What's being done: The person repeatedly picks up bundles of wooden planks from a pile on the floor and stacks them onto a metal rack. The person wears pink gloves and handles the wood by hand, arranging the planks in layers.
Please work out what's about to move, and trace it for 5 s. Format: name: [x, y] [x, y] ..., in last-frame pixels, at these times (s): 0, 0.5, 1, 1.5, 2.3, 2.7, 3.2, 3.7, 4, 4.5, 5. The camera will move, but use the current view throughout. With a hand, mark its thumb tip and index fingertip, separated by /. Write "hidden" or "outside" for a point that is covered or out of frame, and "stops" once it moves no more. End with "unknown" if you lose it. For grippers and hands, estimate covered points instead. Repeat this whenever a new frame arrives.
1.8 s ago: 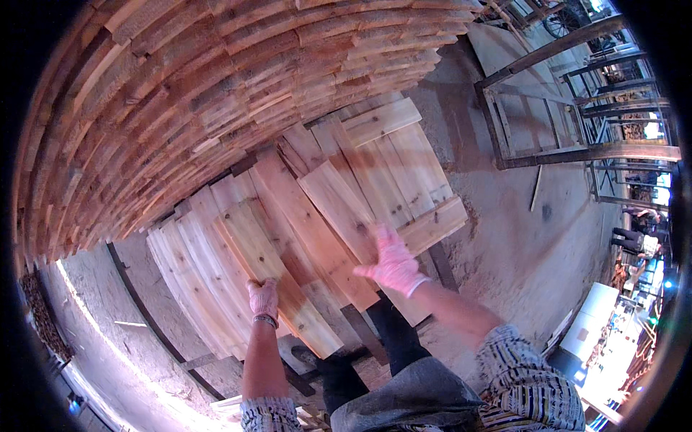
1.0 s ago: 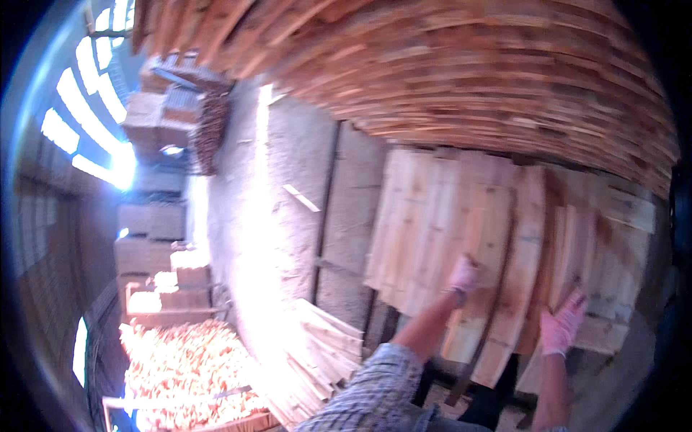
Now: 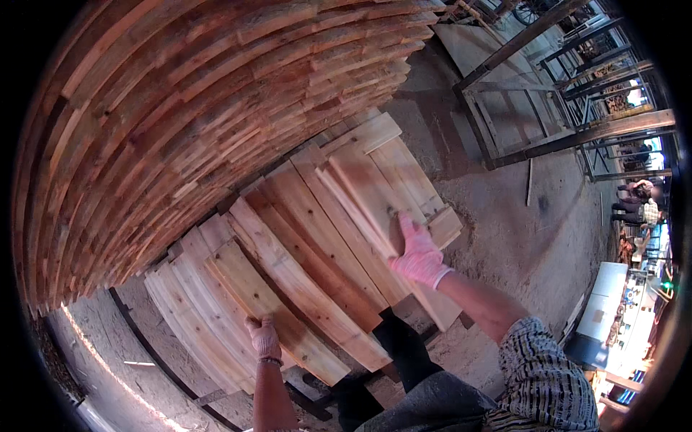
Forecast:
yellowish knotty wooden plank: [272, 319] [273, 322] [273, 322] [280, 313] [248, 324] [269, 343] stops
bundle of pale wooden planks: [389, 227] [413, 189] [423, 175] [409, 193] [409, 193] [409, 193] [409, 193] hidden hidden hidden hidden
wooden plank with bark edge: [303, 289] [303, 289] [303, 289] [302, 282] [325, 280] [314, 311] [311, 273] [331, 231] [325, 226] [329, 190] [324, 199]
tan wooden plank: hidden hidden hidden hidden hidden hidden [136, 334] [199, 256] [201, 252] [204, 249] [202, 258]
left hand: [266, 316]/[257, 315] [264, 320]/[257, 320] [267, 322]/[257, 319] [272, 316]/[262, 315] [268, 330]/[228, 321] [300, 367]/[259, 332] [202, 368]/[166, 342] [220, 263]/[199, 234] [216, 267]/[195, 241] [207, 271]/[184, 244] [257, 319]/[219, 296]
right hand: [393, 259]/[405, 212] [406, 216]/[416, 178] [420, 186]/[430, 162] [310, 309]/[319, 265] [331, 300]/[337, 258] [366, 369]/[351, 318] [360, 298]/[323, 267] [356, 243]/[330, 220] [346, 234]/[320, 216] [333, 199]/[304, 187] [314, 202]/[304, 193]

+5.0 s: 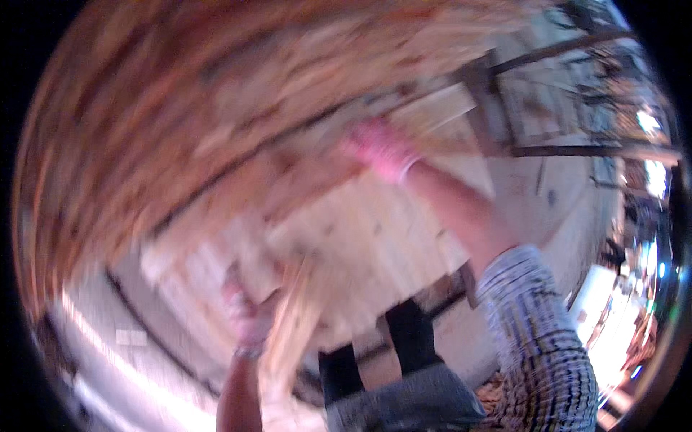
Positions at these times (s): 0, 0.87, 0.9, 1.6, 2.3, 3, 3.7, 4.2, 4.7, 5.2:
yellowish knotty wooden plank: [292, 329] hidden hidden hidden hidden hidden hidden [331, 305] [298, 337] [294, 342]
light wooden plank: hidden [362, 278] [366, 278] [419, 275] [450, 299] [451, 263] [404, 248] [400, 247] [402, 248] [391, 235]
left hand: [278, 292]/[231, 264] [330, 322]/[316, 299] [325, 320]/[315, 302] [280, 362]/[272, 352] [302, 346]/[306, 337] [293, 348]/[297, 335] [285, 364]/[231, 346] [307, 337]/[279, 313] [305, 333]/[292, 315] [305, 341]/[293, 316]
right hand: [363, 153]/[349, 142] [386, 329]/[388, 297] [392, 324]/[395, 292] [411, 268]/[405, 263] [455, 304]/[452, 302] [443, 289]/[457, 259] [398, 268]/[392, 239] [395, 262]/[388, 233] [408, 265]/[404, 247] [427, 263]/[414, 232]

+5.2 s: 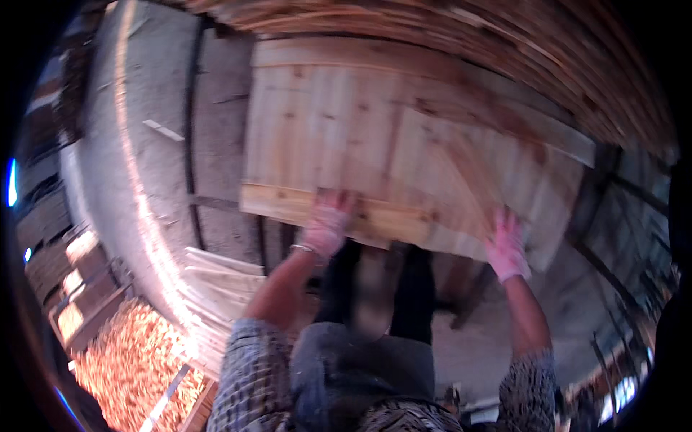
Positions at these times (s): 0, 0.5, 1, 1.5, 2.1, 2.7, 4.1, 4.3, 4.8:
light wooden plank: [481, 194] [489, 243] [495, 231] hidden hidden hidden hidden hidden [500, 235]
large bundle of wooden planks: hidden hidden [230, 341] [230, 341] [230, 341] [229, 327] [223, 311] [228, 315] [250, 294]
pinkish wooden plank: hidden hidden hidden hidden [228, 351] [208, 348] hidden hidden hidden
left hand: [340, 223]/[352, 192] [334, 226]/[344, 190] [355, 277]/[326, 261] [298, 354]/[311, 349] [272, 379]/[278, 373] [244, 355]/[246, 349] [220, 329]/[230, 323] [224, 339]/[230, 331] [226, 329]/[233, 312]
right hand: [488, 241]/[500, 207] [507, 253]/[498, 233] [480, 256]/[480, 224] [360, 298]/[362, 270] [237, 314]/[237, 295] [214, 326]/[222, 308] [204, 322]/[213, 306] [212, 323]/[228, 305] [227, 327]/[240, 294]

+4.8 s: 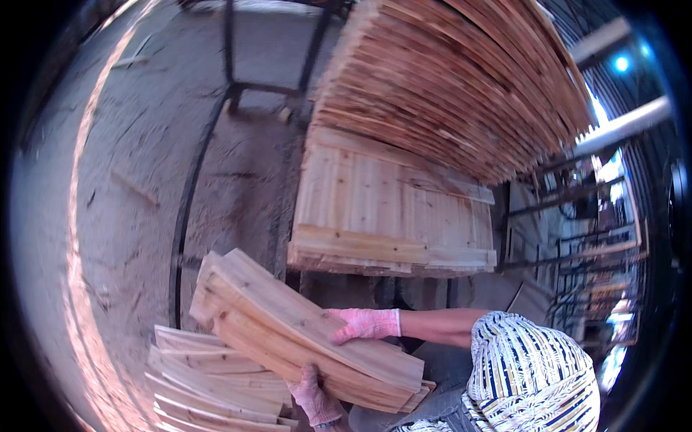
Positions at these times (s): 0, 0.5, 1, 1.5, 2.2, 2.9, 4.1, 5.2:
large bundle of wooden planks: [308, 333] [430, 232] [407, 219] [409, 219] [371, 223] [339, 216] [348, 224] [371, 224]
left hand: [305, 365]/[294, 355] [436, 240]/[415, 237] [381, 214]/[372, 210] [383, 223]/[352, 202] [314, 218]/[290, 192] [304, 213]/[280, 199] [288, 211]/[273, 198] [332, 239]/[296, 213]
right hand: [330, 341]/[313, 322] [458, 237]/[453, 232] [454, 237]/[459, 227] [457, 240]/[467, 229] [379, 238]/[396, 216] [363, 214]/[378, 201] [379, 221]/[394, 212] [395, 242]/[414, 224]

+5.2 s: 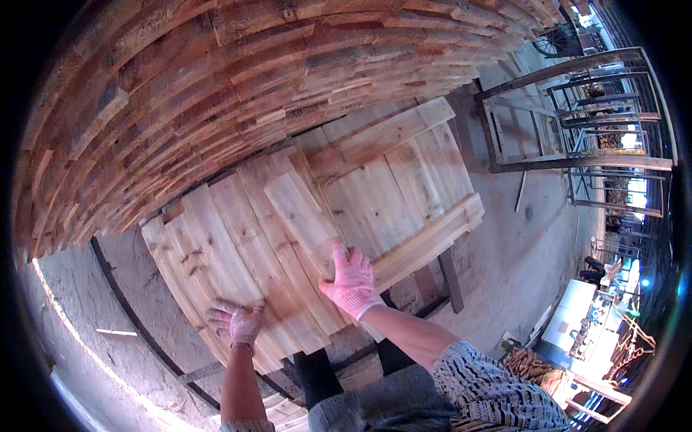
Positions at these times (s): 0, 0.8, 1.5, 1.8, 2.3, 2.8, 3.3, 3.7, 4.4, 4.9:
left hand: [261, 304]/[211, 304] [266, 303]/[214, 302] [367, 418]/[364, 419] [415, 419]/[417, 416] [388, 426]/[390, 419] [370, 418]/[372, 419] [350, 402]/[350, 409] [368, 417]/[368, 416] outside outside
right hand: [328, 282]/[342, 241] [372, 219]/[390, 192] [375, 200]/[376, 175] [356, 304]/[344, 286] [362, 380]/[355, 361] outside outside outside outside/[305, 421] outside

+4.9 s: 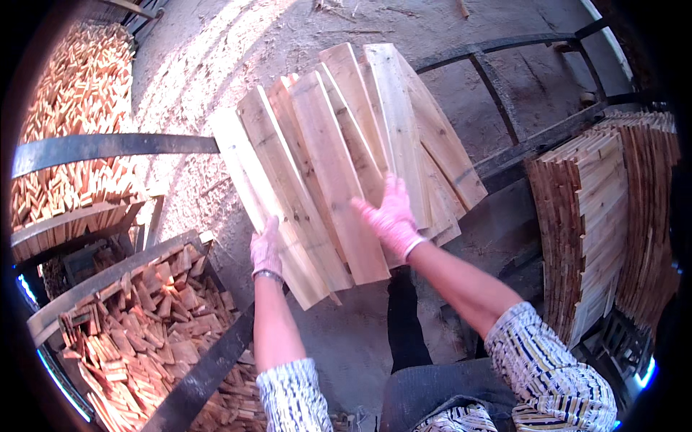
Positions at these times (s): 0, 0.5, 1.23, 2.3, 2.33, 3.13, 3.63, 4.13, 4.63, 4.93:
pinkish wooden plank: [338, 178] [330, 179] [357, 203] hidden hidden hidden hidden hidden hidden hidden
small bundle of pale wooden planks: [276, 211] [287, 199] [384, 244] [594, 251] [594, 250] [579, 227] [576, 222] [579, 224] [576, 223] [588, 227]
bundle of knotty wooden planks: [357, 157] [361, 166] [405, 254] [595, 300] [596, 301] [590, 302] [591, 292] [589, 316] [584, 305] [584, 305]
left hand: [276, 216]/[263, 226] [321, 237]/[285, 217] [388, 303]/[363, 262] [585, 281]/[593, 239] [586, 275]/[595, 236] [582, 241]/[596, 203] [582, 234]/[588, 204] [584, 238]/[590, 208] [580, 235]/[591, 202] [594, 241]/[596, 221]
right hand: [355, 204]/[397, 172] [348, 203]/[392, 171] [408, 279]/[413, 253] [581, 322]/[583, 321] [582, 322]/[584, 322] [593, 309]/[588, 306] [589, 297]/[596, 299] [589, 314]/[594, 316] [592, 303]/[596, 301] [597, 280]/[589, 274]

